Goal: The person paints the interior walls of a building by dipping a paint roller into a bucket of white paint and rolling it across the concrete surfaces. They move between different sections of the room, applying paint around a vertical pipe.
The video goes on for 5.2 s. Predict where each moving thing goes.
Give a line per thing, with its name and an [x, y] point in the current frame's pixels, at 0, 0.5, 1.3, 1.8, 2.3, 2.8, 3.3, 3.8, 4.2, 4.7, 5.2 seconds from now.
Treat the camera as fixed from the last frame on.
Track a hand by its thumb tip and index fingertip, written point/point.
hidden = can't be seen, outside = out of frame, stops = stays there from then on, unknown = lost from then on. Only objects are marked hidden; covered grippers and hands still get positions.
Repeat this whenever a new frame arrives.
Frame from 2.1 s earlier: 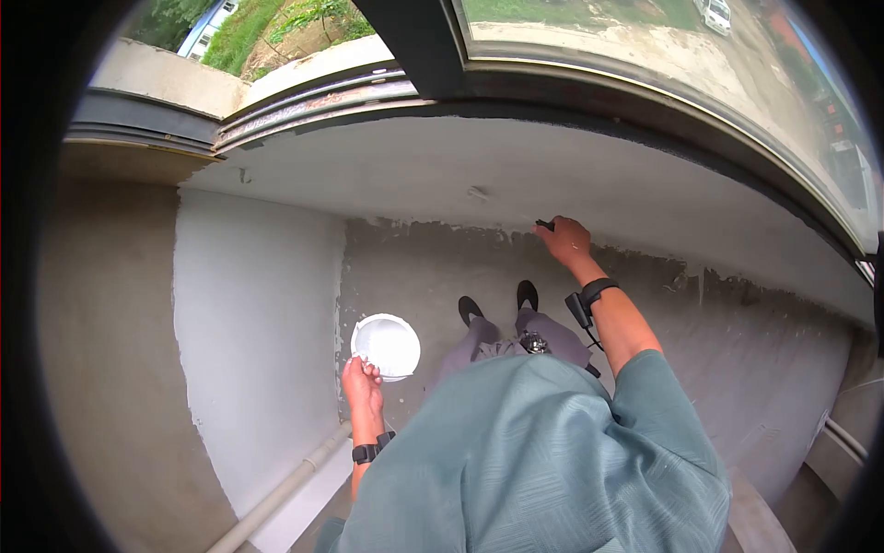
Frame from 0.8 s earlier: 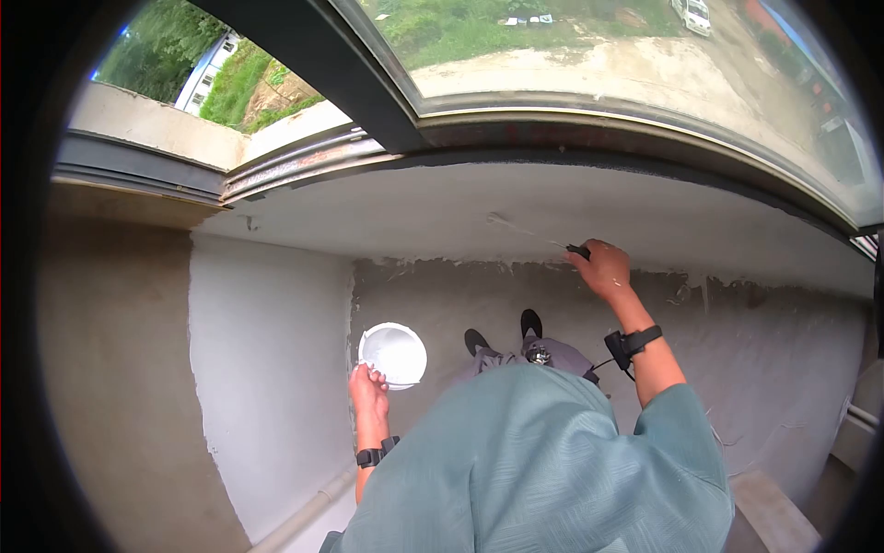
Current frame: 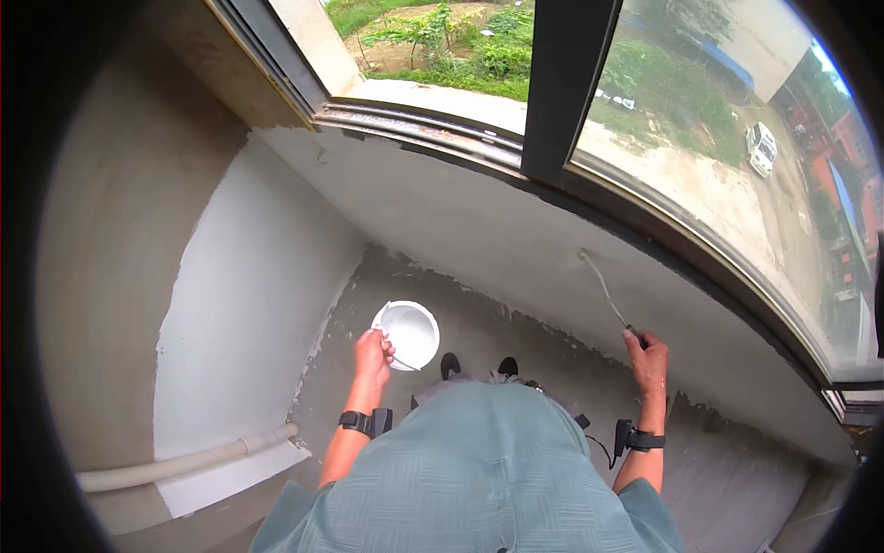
white paint bucket: [406, 335] [382, 347] [399, 330] [426, 335] [415, 335] [391, 338] [384, 346] [368, 342] [360, 338] [349, 342] [323, 337]
small paint roller with black handle: [608, 294] [519, 244] [647, 300] [733, 382] [672, 333] [496, 237] [449, 233] [409, 234] [390, 218] [343, 183] [310, 160]
left hand: [380, 329]/[382, 334] [360, 341]/[364, 348] [373, 322]/[376, 328] [398, 322]/[399, 327] [388, 327]/[390, 332] [369, 339]/[374, 342] [365, 350]/[371, 352] [353, 346]/[359, 347] [348, 345]/[353, 345] [336, 352]/[340, 353] [315, 353]/[318, 353]
right hand: [628, 334]/[634, 340] [573, 271]/[585, 256] [675, 340]/[686, 324] [734, 423]/[746, 415] [693, 373]/[705, 360] [540, 258]/[543, 243] [487, 242]/[487, 232] [447, 239]/[448, 228] [425, 222]/[429, 214] [362, 200]/[369, 202] [317, 179]/[319, 187]

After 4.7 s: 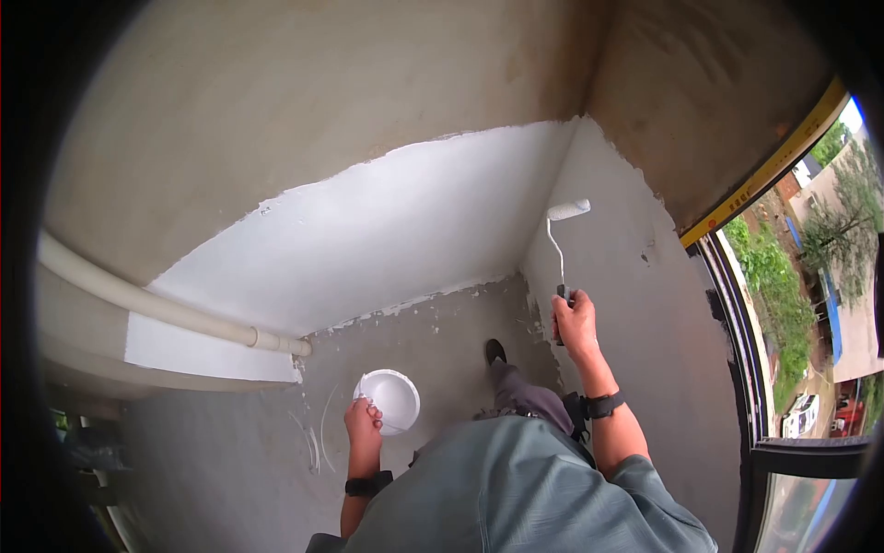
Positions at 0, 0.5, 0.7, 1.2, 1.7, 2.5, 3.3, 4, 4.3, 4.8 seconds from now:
white paint bucket: [387, 401] [369, 366] [369, 363] [350, 347] [356, 362] [368, 374] [374, 379] stops
small paint roller with black handle: [557, 247] [545, 171] [537, 156] [537, 162] [534, 164] [530, 166] [524, 166] [527, 167] [527, 165] [513, 175]
left hand: [365, 397]/[367, 401] [345, 374]/[347, 378] [343, 370]/[346, 374] [327, 353]/[329, 357] [333, 365]/[332, 368] [340, 380]/[344, 383] [347, 386]/[351, 389] [346, 388]/[350, 391] [348, 386]/[350, 389] [347, 395]/[351, 397]
right hand: [556, 295]/[560, 304] [533, 203]/[526, 214] [522, 184]/[516, 197] [517, 185]/[516, 199] [522, 188]/[521, 206] [517, 193]/[517, 209] [516, 193]/[514, 214] [522, 192]/[520, 213] [525, 192]/[525, 214] [506, 203]/[506, 219]

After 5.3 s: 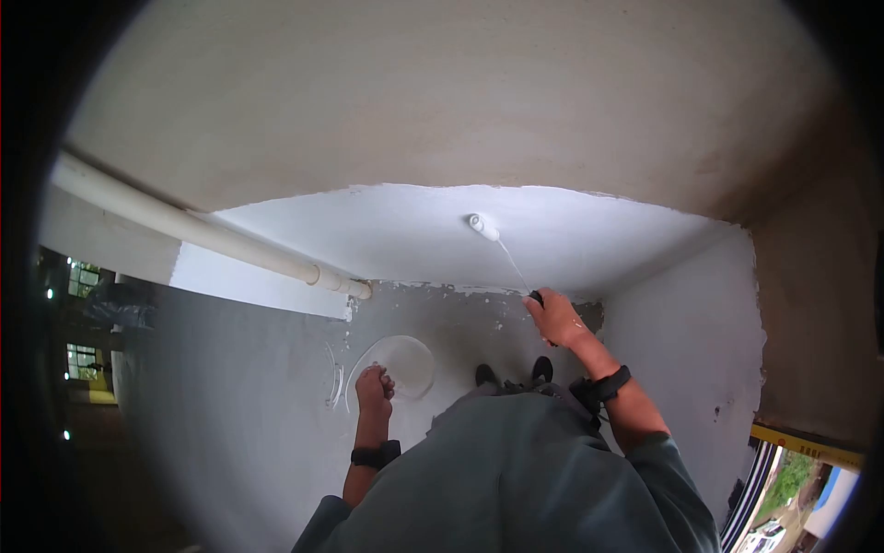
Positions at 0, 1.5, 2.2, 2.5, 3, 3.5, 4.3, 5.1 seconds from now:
white paint bucket: [398, 368] [379, 391] [389, 382] [394, 376] [395, 355] [376, 382] [395, 392] [390, 376]
small paint roller with black handle: [507, 256] [483, 246] [427, 256] [442, 248] [522, 247] [432, 249] [523, 235] [419, 232]
left hand: [377, 364]/[380, 370] [366, 392]/[374, 396] [374, 387]/[383, 389] [380, 381]/[390, 382] [385, 359]/[388, 360] [368, 389]/[373, 390] [381, 400]/[388, 400] [374, 384]/[382, 385]
right hand: [528, 301]/[537, 308] [510, 263]/[514, 268] [433, 261]/[443, 265] [459, 256]/[469, 262] [547, 263]/[553, 268] [438, 254]/[448, 259] [546, 250]/[550, 257] [436, 241]/[443, 247]

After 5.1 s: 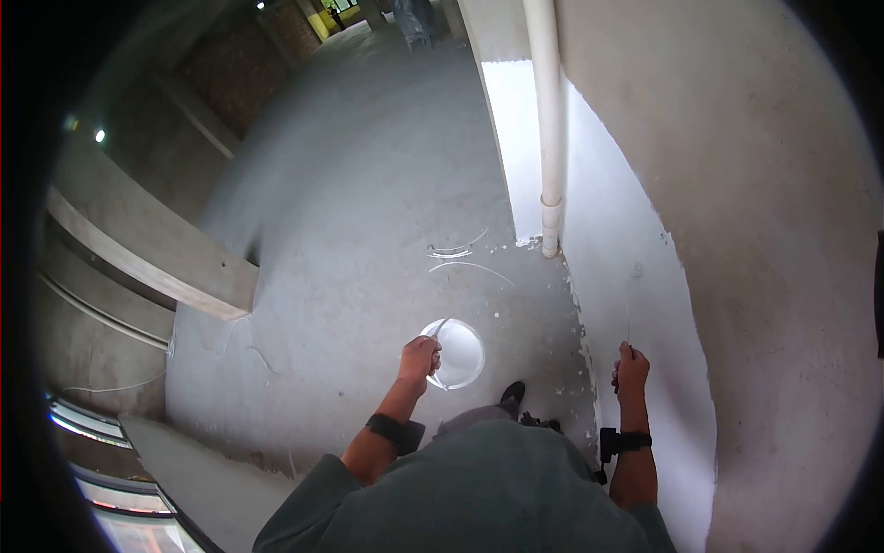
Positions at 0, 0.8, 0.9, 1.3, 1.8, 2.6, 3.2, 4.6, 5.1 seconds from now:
white paint bucket: [452, 354] [457, 351] [456, 352] [449, 354] [457, 351] [455, 344] [469, 311] [422, 281] [450, 267]
small paint roller with black handle: [628, 318] [642, 414] [637, 390] [619, 284] [649, 422] [621, 283] [655, 420] [594, 199] [595, 187]
left hand: [435, 339]/[438, 348] [440, 337]/[442, 347] [439, 337]/[441, 347] [432, 340]/[434, 350] [442, 334]/[442, 347] [440, 329]/[441, 340] [459, 298]/[459, 309] [402, 276]/[405, 283] [432, 258]/[433, 263]
right hand: [624, 343]/[620, 353] [632, 448]/[626, 450] [630, 415]/[625, 419] [615, 309]/[611, 321] [637, 460]/[630, 462] [616, 312]/[612, 323] [647, 456]/[649, 460] [592, 222]/[591, 240] [598, 210]/[600, 222]

